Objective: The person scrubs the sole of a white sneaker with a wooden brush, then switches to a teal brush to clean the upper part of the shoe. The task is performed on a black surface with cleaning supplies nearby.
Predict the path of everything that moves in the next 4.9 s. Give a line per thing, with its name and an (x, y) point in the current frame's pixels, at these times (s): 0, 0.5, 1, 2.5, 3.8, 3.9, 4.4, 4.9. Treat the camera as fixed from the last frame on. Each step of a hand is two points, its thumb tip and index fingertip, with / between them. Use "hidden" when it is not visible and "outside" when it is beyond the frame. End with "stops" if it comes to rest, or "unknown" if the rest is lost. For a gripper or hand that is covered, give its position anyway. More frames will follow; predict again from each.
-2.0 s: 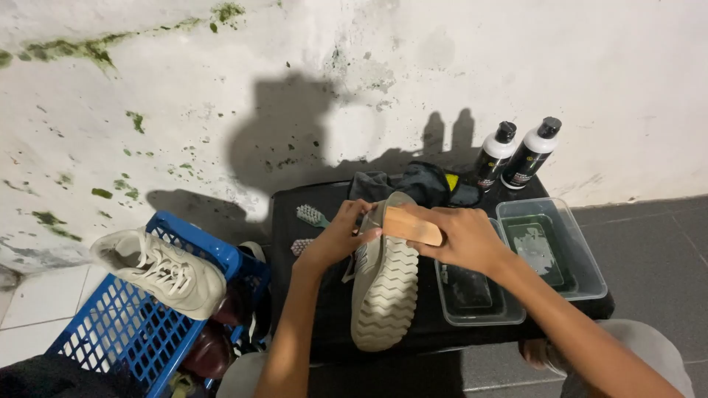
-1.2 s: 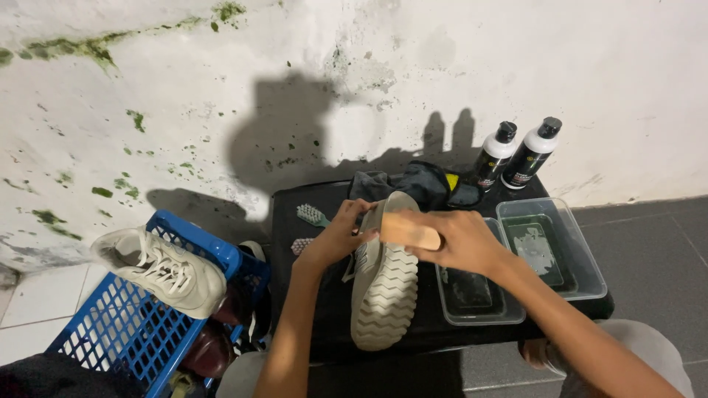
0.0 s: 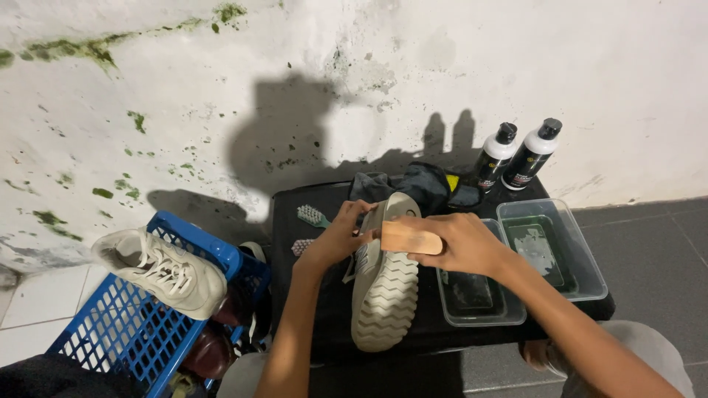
right hand: (414, 253)/(398, 219) (418, 263)/(403, 232) (413, 261)/(401, 230) (413, 259)/(399, 225) (409, 262)/(401, 232) (411, 257)/(402, 227) (411, 270)/(394, 238) (409, 268)/(415, 248)

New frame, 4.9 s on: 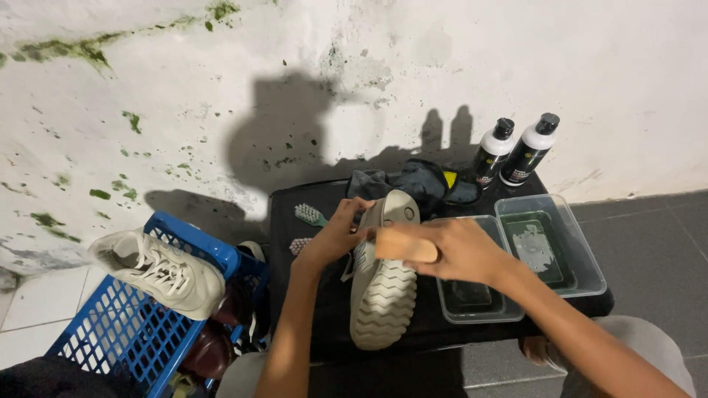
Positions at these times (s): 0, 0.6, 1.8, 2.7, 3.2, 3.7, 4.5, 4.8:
wooden brush: (405, 245) (406, 242) (405, 259) (403, 263) (408, 246) (408, 260) (418, 227) (415, 223)
right hand: (407, 265)/(412, 245) (408, 258)/(393, 226) (409, 277)/(404, 250) (405, 283)/(406, 263) (408, 266)/(413, 245) (410, 280)/(407, 252) (414, 252)/(423, 223) (413, 241)/(416, 210)

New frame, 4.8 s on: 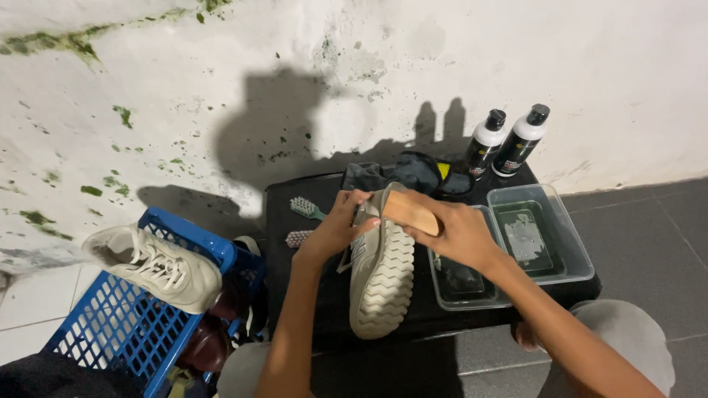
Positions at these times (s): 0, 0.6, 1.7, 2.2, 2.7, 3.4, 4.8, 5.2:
wooden brush: (410, 213) (404, 205) (423, 195) (412, 206) (418, 195) (408, 194) (410, 198) (407, 203)
right hand: (409, 232)/(412, 201) (402, 227)/(411, 203) (417, 217)/(434, 203) (410, 228)/(419, 213) (414, 214)/(425, 192) (405, 214)/(412, 182) (411, 218)/(409, 186) (409, 225)/(403, 190)

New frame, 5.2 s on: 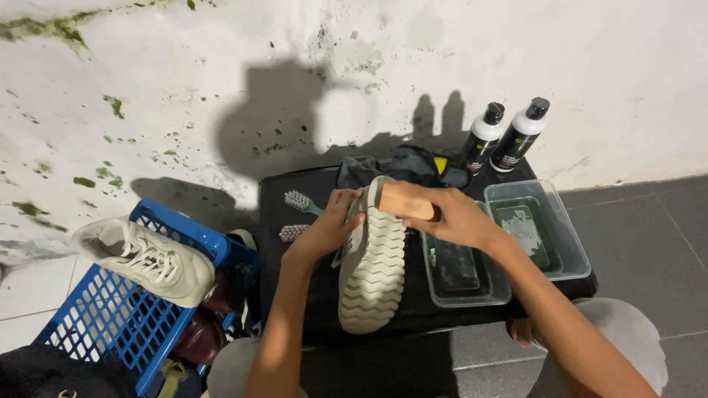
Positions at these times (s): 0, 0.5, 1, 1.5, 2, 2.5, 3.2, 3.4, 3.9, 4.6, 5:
wooden brush: (404, 201) (407, 194) (410, 195) (412, 200) (415, 192) (413, 197) stops
right hand: (405, 224)/(399, 187) (408, 216)/(412, 189) (412, 215)/(404, 173) (414, 219)/(404, 178) (415, 212)/(414, 171) (413, 218)/(406, 175) (416, 215)/(415, 177) (411, 221)/(404, 180) (415, 222)/(411, 184) stops

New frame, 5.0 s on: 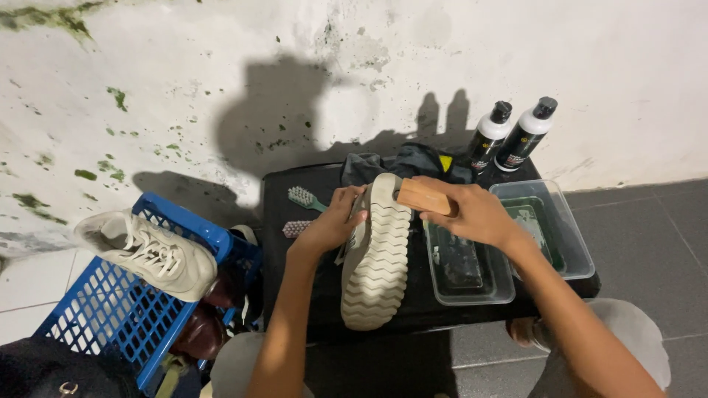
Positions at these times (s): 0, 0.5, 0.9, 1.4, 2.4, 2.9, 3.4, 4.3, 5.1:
wooden brush: (423, 197) (420, 197) (418, 195) (418, 196) (417, 201) (412, 192) (415, 188) (408, 208) (404, 213)
right hand: (423, 219)/(416, 179) (420, 220)/(412, 178) (419, 216)/(416, 176) (418, 217)/(415, 176) (416, 223)/(409, 183) (407, 212)/(417, 185) (412, 207)/(417, 177) (405, 228)/(419, 219) (405, 232)/(407, 212)

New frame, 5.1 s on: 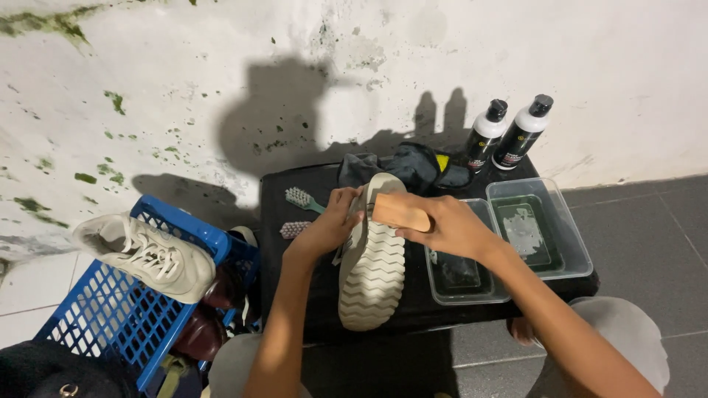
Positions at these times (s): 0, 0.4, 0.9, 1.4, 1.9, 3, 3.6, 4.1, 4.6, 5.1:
wooden brush: (400, 212) (401, 213) (402, 210) (404, 205) (401, 218) (398, 220) (397, 219) (394, 222) (392, 232) (389, 242)
right hand: (401, 231)/(403, 211) (402, 233)/(401, 209) (403, 231)/(400, 200) (403, 223)/(402, 192) (406, 237)/(392, 202) (398, 237)/(388, 200) (402, 238)/(391, 202) (399, 239)/(384, 204) (396, 251)/(381, 216) (394, 260)/(379, 226)

